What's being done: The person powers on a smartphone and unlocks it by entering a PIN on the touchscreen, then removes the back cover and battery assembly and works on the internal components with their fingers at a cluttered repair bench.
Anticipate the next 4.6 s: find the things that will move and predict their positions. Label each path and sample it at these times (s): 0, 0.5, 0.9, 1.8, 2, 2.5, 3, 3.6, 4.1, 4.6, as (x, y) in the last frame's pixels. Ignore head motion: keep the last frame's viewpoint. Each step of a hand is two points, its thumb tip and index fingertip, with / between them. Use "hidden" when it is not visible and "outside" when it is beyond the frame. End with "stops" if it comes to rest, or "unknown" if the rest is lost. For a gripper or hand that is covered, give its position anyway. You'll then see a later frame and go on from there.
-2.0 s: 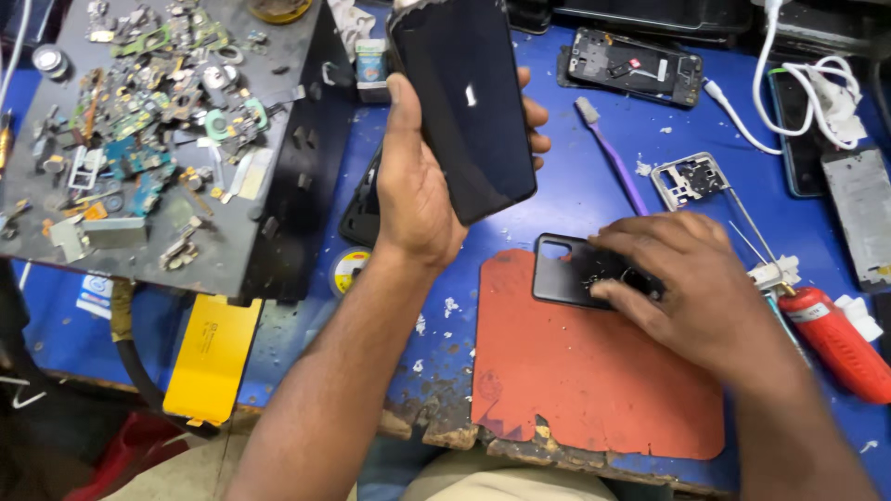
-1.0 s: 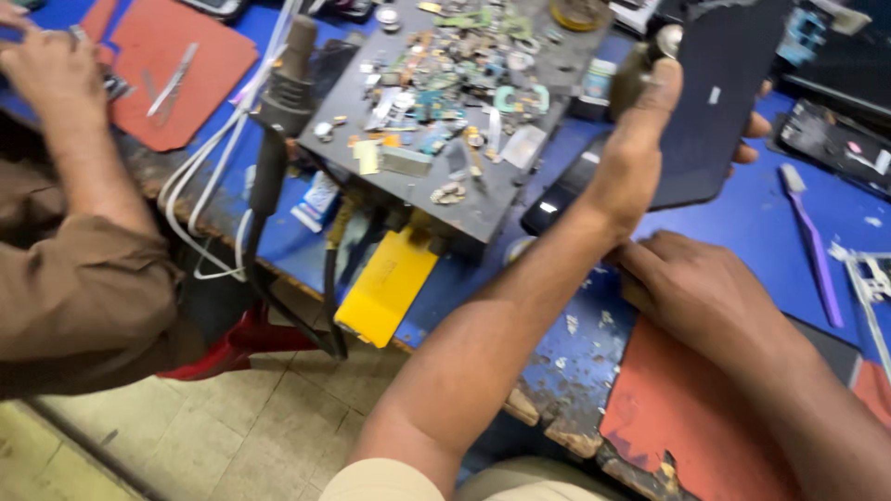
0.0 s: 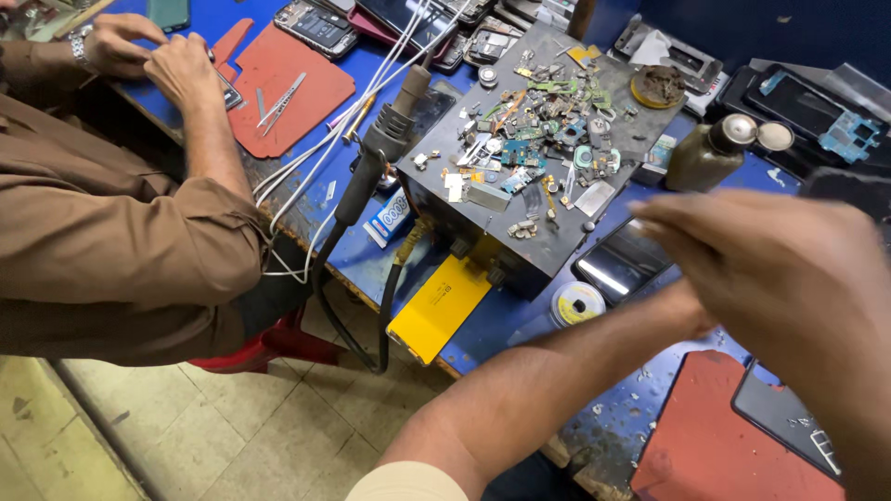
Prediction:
black smartphone with exposed battery: (764, 229) (760, 273) (751, 175) (755, 207) (750, 208) (751, 214) (749, 218) (735, 217) stops
left hand: (793, 198)/(860, 253) (810, 201)/(840, 203) (700, 135)/(799, 161) (715, 156)/(793, 199) (714, 151)/(789, 195) (717, 167)/(790, 201) (718, 174)/(787, 206) (707, 156)/(772, 207) (704, 155)/(774, 200) (711, 161)/(770, 204)
right hand: (662, 240)/(661, 212) (727, 170)/(734, 145) (767, 334)/(745, 306) (684, 392)/(661, 360) (744, 354)/(720, 322) (675, 396)/(654, 355) (668, 466)/(647, 414) (611, 441)/(589, 407) (626, 380)/(598, 349) (628, 388)/(604, 368)

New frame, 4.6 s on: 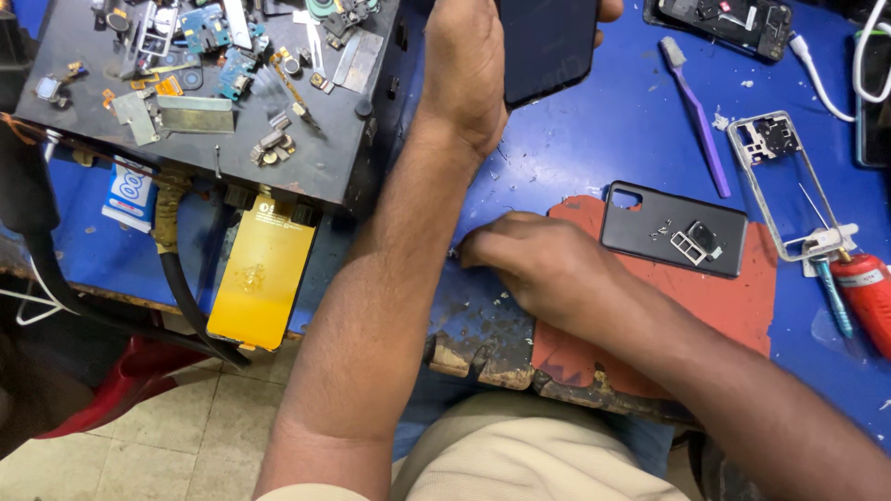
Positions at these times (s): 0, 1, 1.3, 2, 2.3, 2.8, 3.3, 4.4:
black smartphone with exposed battery: (546, 19) (713, 114) (732, 157) (716, 145) (723, 164) (727, 170) hidden (725, 165)
left hand: outside (662, 52)/(763, 102) (689, 99)/(770, 151) (683, 92)/(749, 142) (691, 109)/(752, 155) (689, 115)/(756, 164) unknown
right hand: (500, 270)/(468, 261) outside outside (819, 173)/(821, 162) (801, 181)/(799, 168) (805, 179)/(803, 163) (804, 178)/(802, 163) (797, 193)/(790, 177)

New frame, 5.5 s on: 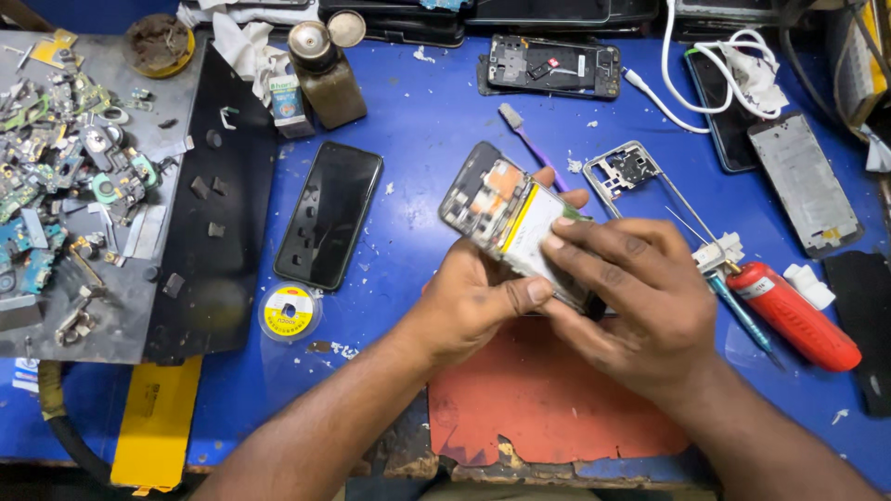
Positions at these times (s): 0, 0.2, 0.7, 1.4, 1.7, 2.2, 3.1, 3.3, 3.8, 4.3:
black smartphone with exposed battery: (526, 230) (524, 231) (537, 237) (530, 226) (531, 229) (531, 234) (527, 236) (529, 237) (527, 235) (538, 203)
left hand: (557, 283)/(543, 175) (555, 277)/(547, 172) (552, 289)/(563, 184) (556, 289)/(529, 184) (556, 287)/(521, 182) (559, 289)/(522, 186) (554, 291)/(523, 187) (556, 288)/(517, 190) (559, 282)/(512, 196) (530, 249)/(510, 203)
right hand: (552, 296)/(553, 240) (595, 259)/(597, 234) (628, 229)/(632, 214) (557, 294)/(558, 214) (562, 300)/(553, 229) (566, 296)/(554, 229) (569, 300)/(553, 231) (566, 295)/(555, 231) (568, 287)/(555, 230) (623, 234)/(578, 208)

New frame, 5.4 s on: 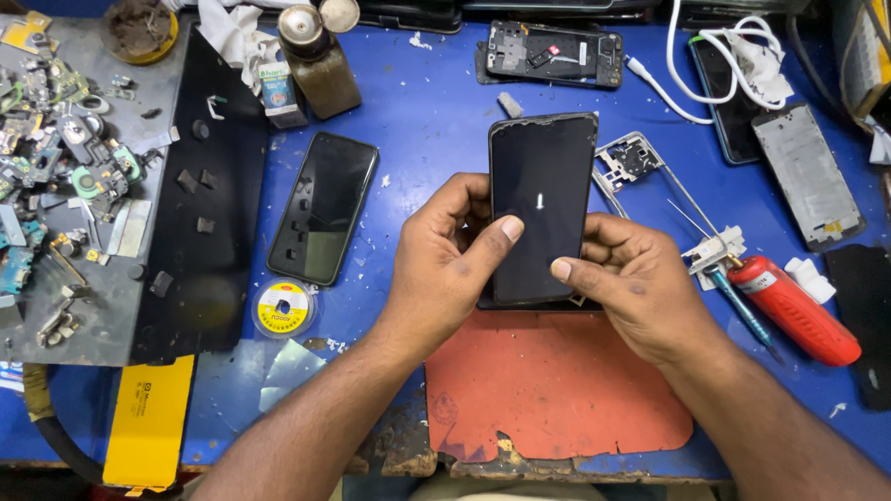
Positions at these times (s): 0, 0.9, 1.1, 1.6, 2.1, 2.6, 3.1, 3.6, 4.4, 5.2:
black smartphone with exposed battery: (540, 207) (540, 208) (541, 209) (542, 211) (542, 208) (528, 226) (514, 217) stops
left hand: (514, 225)/(515, 203) (514, 226)/(515, 201) (515, 225)/(515, 201) (517, 225)/(514, 204) (476, 196)/(524, 191) (452, 188)/(574, 200) (442, 181)/(556, 192) stops
right hand: (562, 268)/(548, 231) (560, 266)/(548, 232) (561, 268)/(548, 232) (563, 267)/(551, 233) (564, 264)/(550, 230) (554, 284)/(536, 251) (604, 245)/(603, 227) (590, 266)/(574, 248) (572, 276)/(558, 255) (570, 278)/(556, 258)

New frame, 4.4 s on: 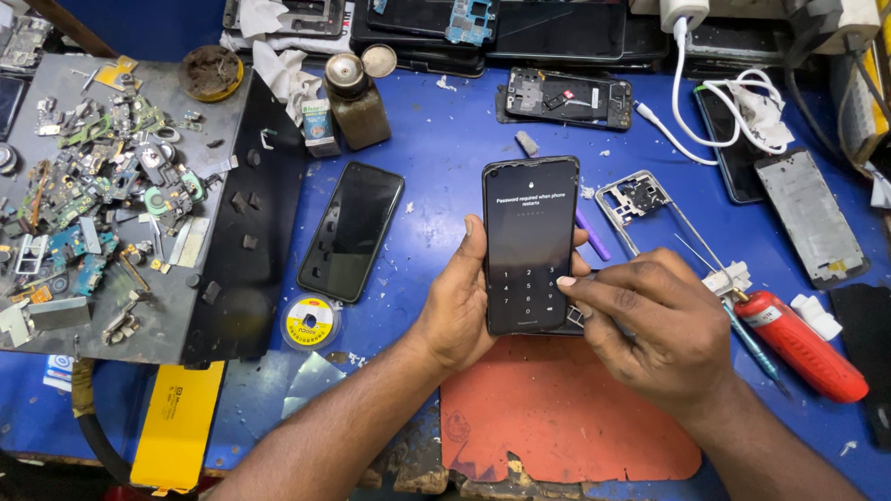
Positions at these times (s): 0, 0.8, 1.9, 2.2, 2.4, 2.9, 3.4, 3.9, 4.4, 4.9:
black smartphone with exposed battery: (530, 245) (533, 247) (531, 224) stops
left hand: (463, 211)/(572, 225) (464, 211)/(572, 227) (468, 210)/(564, 208) (465, 206)/(563, 212) stops
right hand: (583, 300)/(571, 280) (581, 302)/(568, 282) (583, 298)/(567, 276) (583, 300)/(570, 281) (581, 302)/(568, 281) (574, 309)/(558, 275) (577, 307)/(560, 274) (573, 323)/(543, 297) (570, 325)/(539, 300) (587, 312)/(563, 288)

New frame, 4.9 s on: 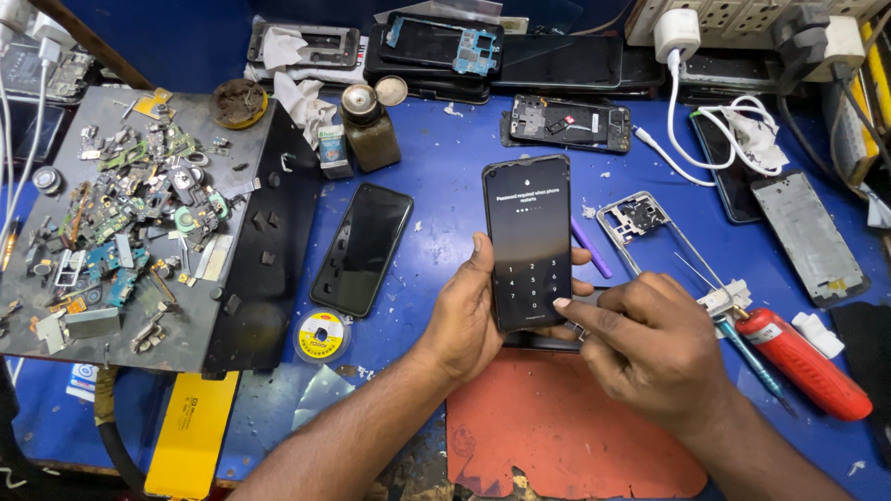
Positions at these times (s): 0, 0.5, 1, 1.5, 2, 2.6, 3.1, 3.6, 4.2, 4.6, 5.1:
black smartphone with exposed battery: (529, 242) (528, 241) (535, 246) stops
right hand: (589, 328)/(566, 304) (588, 327)/(562, 303) (576, 338)/(541, 309) (577, 335)/(550, 309) (576, 338)/(546, 309) (587, 325)/(558, 294) (586, 320)/(559, 286) (585, 314)/(567, 277) (568, 327)/(543, 293) (601, 309)/(576, 280) (601, 307)/(580, 281)

